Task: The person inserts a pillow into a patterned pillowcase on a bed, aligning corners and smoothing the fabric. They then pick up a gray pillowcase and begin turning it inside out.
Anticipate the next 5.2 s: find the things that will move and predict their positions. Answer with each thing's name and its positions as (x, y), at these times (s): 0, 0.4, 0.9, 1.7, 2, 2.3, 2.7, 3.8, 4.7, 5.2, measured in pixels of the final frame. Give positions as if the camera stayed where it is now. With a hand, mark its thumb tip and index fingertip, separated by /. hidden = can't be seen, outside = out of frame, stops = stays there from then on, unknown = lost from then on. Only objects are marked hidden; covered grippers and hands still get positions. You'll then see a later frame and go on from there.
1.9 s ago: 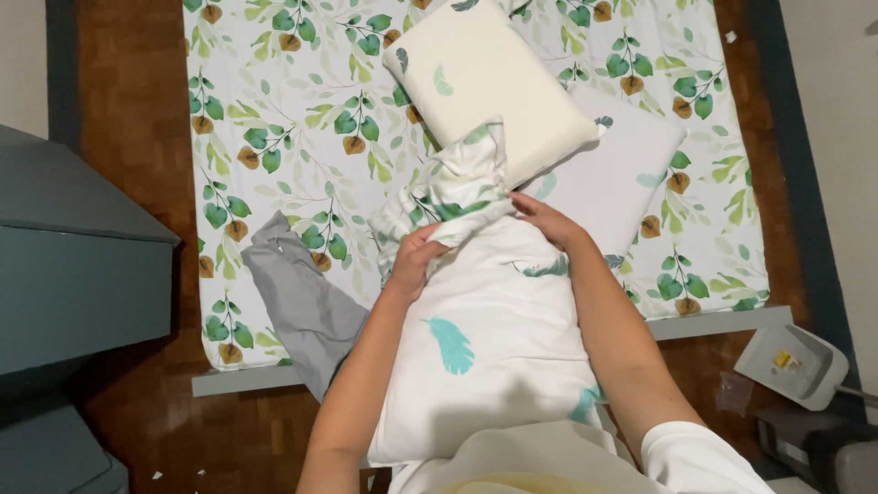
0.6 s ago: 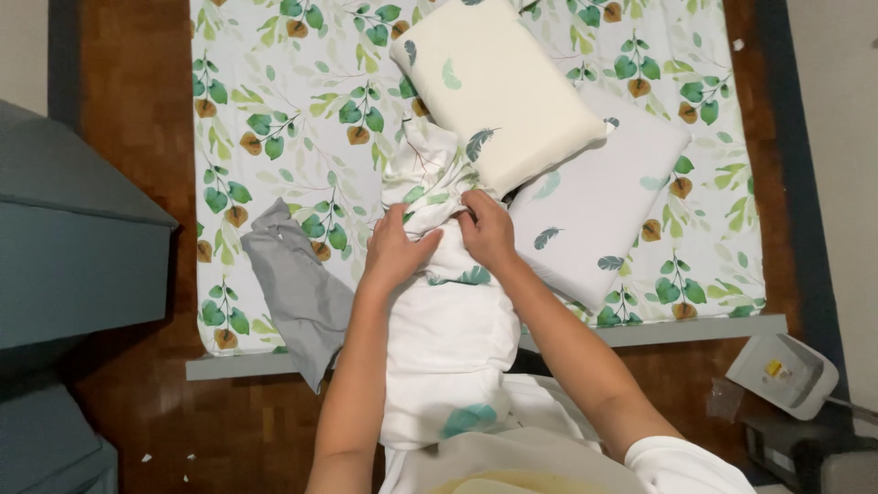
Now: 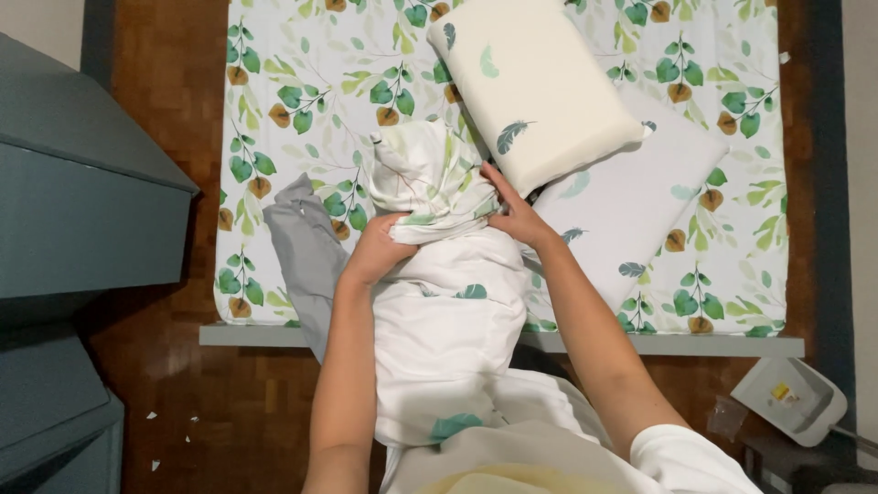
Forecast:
white pillow with teal feather print: (450, 313) (436, 313) (429, 297) (403, 307) (394, 314) (352, 294) (349, 294) (444, 261) (496, 296) (472, 292)
green leaf-patterned pillowcase: (432, 181) (404, 182) (443, 169) (436, 228) (424, 232) (418, 214) (416, 212) (431, 128) (444, 197) (421, 209)
left hand: (416, 250)/(422, 224) (379, 256)/(366, 214) (399, 222)/(380, 185) (395, 279)/(390, 274) (362, 282)/(362, 269) (419, 286)/(428, 239) (425, 269)/(419, 259) (421, 219)/(413, 214) (449, 271)/(450, 269) (407, 284)/(410, 278)
right hand: (488, 220)/(482, 165) (464, 225)/(467, 210) (466, 227)/(484, 193) (450, 303)/(455, 277) (464, 293)/(467, 291) (429, 280)/(434, 279) (449, 290)/(452, 275) (496, 189)/(500, 183) (464, 264)/(450, 248) (500, 328)/(509, 266)

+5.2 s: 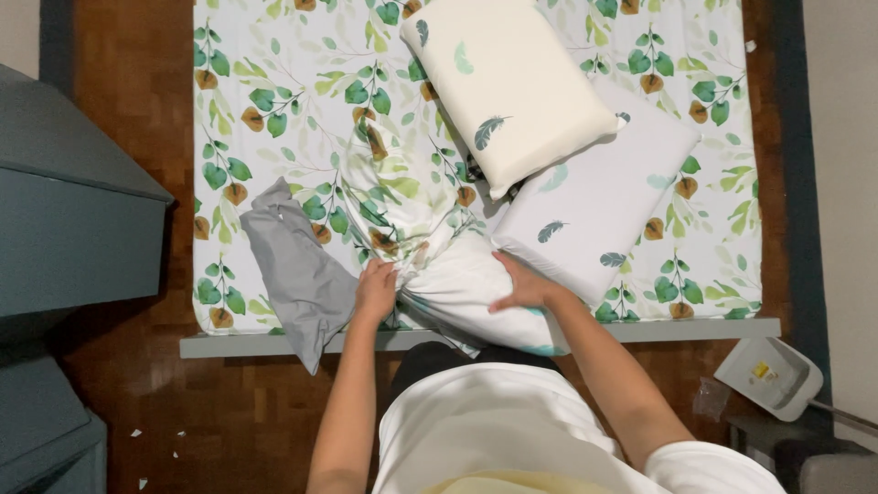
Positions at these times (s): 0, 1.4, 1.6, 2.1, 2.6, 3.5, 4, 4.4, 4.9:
white pillow with teal feather print: (460, 279) (436, 300) (437, 300) (435, 296) (434, 320) (464, 295) (469, 314) (468, 303) (445, 337)
green leaf-patterned pillowcase: (405, 199) (394, 180) (389, 184) (404, 185) (392, 189) (454, 164) (461, 176) (445, 185) (442, 197)
left hand: (394, 274)/(397, 268) (416, 251)/(422, 232) (410, 267)/(419, 247) (380, 279)/(379, 244) (423, 291)/(431, 285) (422, 288)/(411, 249) (450, 296)/(456, 283) (445, 294)/(435, 292) (429, 293)/(434, 302)
right hand: (489, 312)/(495, 252) (427, 289)/(412, 280) (454, 249)/(444, 215) (463, 234)/(461, 233) (445, 287)/(438, 273) (448, 233)/(443, 207) (455, 289)/(460, 261) (480, 238)/(483, 235) (450, 312)/(449, 295)

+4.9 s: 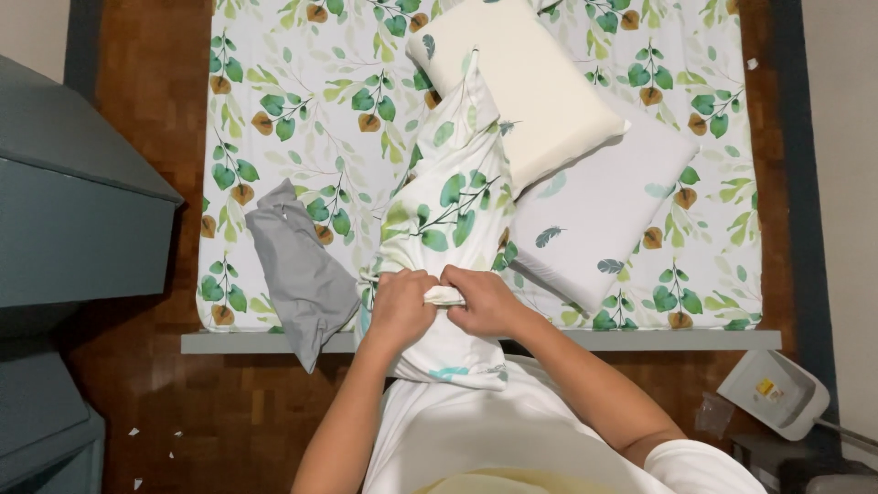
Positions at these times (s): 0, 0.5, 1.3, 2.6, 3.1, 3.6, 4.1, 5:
white pillow with teal feather print: (446, 336) (445, 340) (424, 257) (491, 270) (479, 300) (494, 306) (489, 310) (500, 324)
green leaf-patterned pillowcase: (446, 199) (431, 206) (430, 125) (382, 170) (460, 203) (444, 217) (443, 243) (454, 220)
left hand: (431, 293)/(436, 302) (400, 320)/(407, 331) (388, 225)/(389, 218) (373, 231)/(408, 222) (424, 249)/(402, 226) (446, 271)/(448, 282) (415, 284)/(414, 294) (486, 301)/(482, 312)
right hand: (451, 312)/(451, 294) (483, 263)/(481, 251) (444, 163)/(446, 160) (440, 167)/(442, 161) (453, 248)/(447, 227) (512, 234)/(507, 212) (535, 256)/(524, 257) (556, 241)/(553, 221)

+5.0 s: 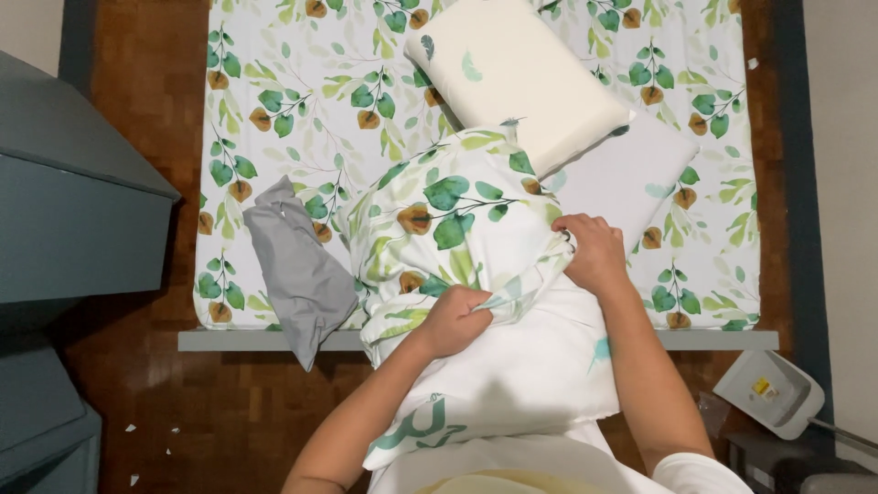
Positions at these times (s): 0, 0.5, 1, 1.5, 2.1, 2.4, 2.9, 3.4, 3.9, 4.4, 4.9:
white pillow with teal feather print: (501, 336) (507, 324) (500, 327) (502, 322) (484, 306) (477, 306) (454, 353) (448, 355) (437, 317) (409, 265) (418, 261)
green leaf-patterned pillowcase: (456, 231) (495, 214) (460, 212) (424, 205) (459, 196) (447, 190) (439, 223) (432, 225) (424, 195) (407, 181) (395, 179)
left hand: (487, 315)/(482, 326) (469, 309)/(461, 245) (506, 259)/(512, 267) (483, 304)/(493, 286) (479, 275)/(474, 260) (469, 271)/(447, 231) (441, 318)/(447, 308) (458, 317)/(468, 307) (439, 282)/(439, 247) (359, 203)/(355, 205) (331, 242)/(318, 232)
right hand: (558, 252)/(555, 233) (547, 252)/(549, 243) (508, 278)/(514, 246) (537, 258)/(517, 235) (515, 224)/(522, 211) (480, 225)/(492, 213) (464, 338)/(456, 298) (484, 326)/(471, 278) (455, 239)/(468, 244) (481, 259)/(487, 253) (481, 208)/(489, 192)

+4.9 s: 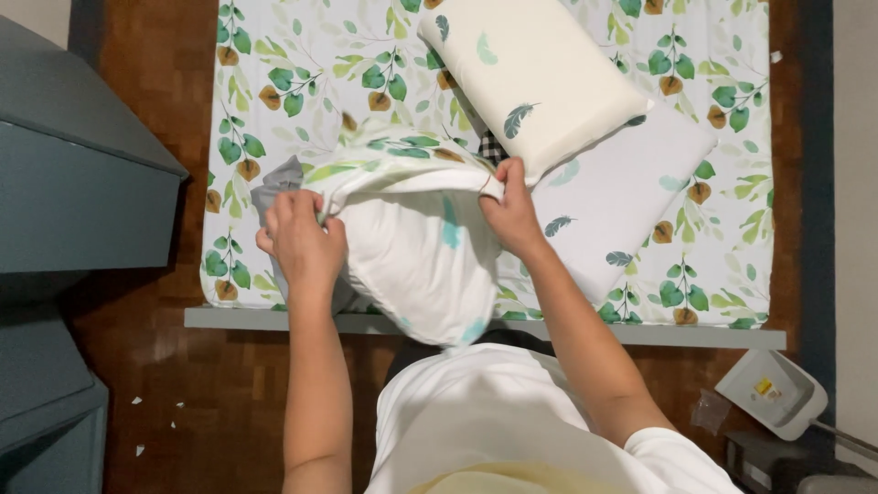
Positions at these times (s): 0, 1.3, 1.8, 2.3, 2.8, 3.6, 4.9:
white pillow with teal feather print: (423, 247) (447, 294) (403, 277) (402, 274) (470, 254) (482, 243) (474, 223)
green leaf-patterned pillowcase: (401, 162) (414, 258) (401, 249) (400, 253) (451, 225) (475, 197) (478, 182)
left hand: (334, 225)/(321, 215) (455, 353)/(442, 346) (436, 250)/(433, 232) (437, 252)/(420, 267) (417, 296)/(409, 277) (371, 272)/(371, 254) (354, 223)/(354, 212)
right hand: (488, 195)/(497, 179) (488, 261)/(487, 250) (437, 372)/(440, 356) (452, 367)/(447, 355) (555, 191)/(560, 192) (588, 188)/(587, 187) (599, 174)/(603, 162)

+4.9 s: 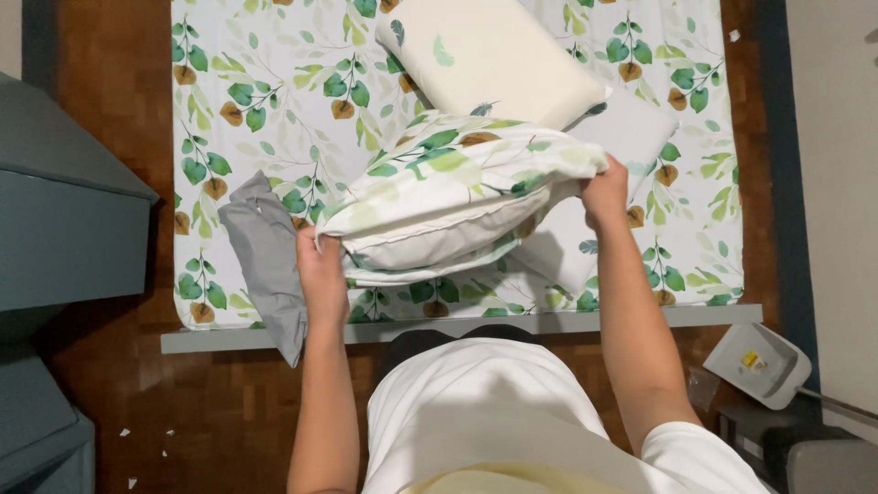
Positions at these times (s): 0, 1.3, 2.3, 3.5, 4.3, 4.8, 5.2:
white pillow with teal feather print: (453, 226) (484, 220) (506, 226) hidden hidden hidden hidden
green leaf-patterned pillowcase: (453, 185) (505, 186) (508, 197) (511, 225) (521, 253) (499, 280) (501, 280)
left hand: (331, 236)/(330, 225) (416, 225)/(408, 243) (445, 297)/(457, 298) (445, 353)/(435, 346) (462, 278)/(453, 256) (481, 289)/(488, 262) (454, 257)/(448, 232)
right hand: (573, 168)/(575, 155) (463, 310)/(468, 255) (485, 319)/(465, 282) (656, 177)/(655, 166) (557, 257)/(571, 216) (489, 277)/(502, 255) (502, 269)/(509, 241)

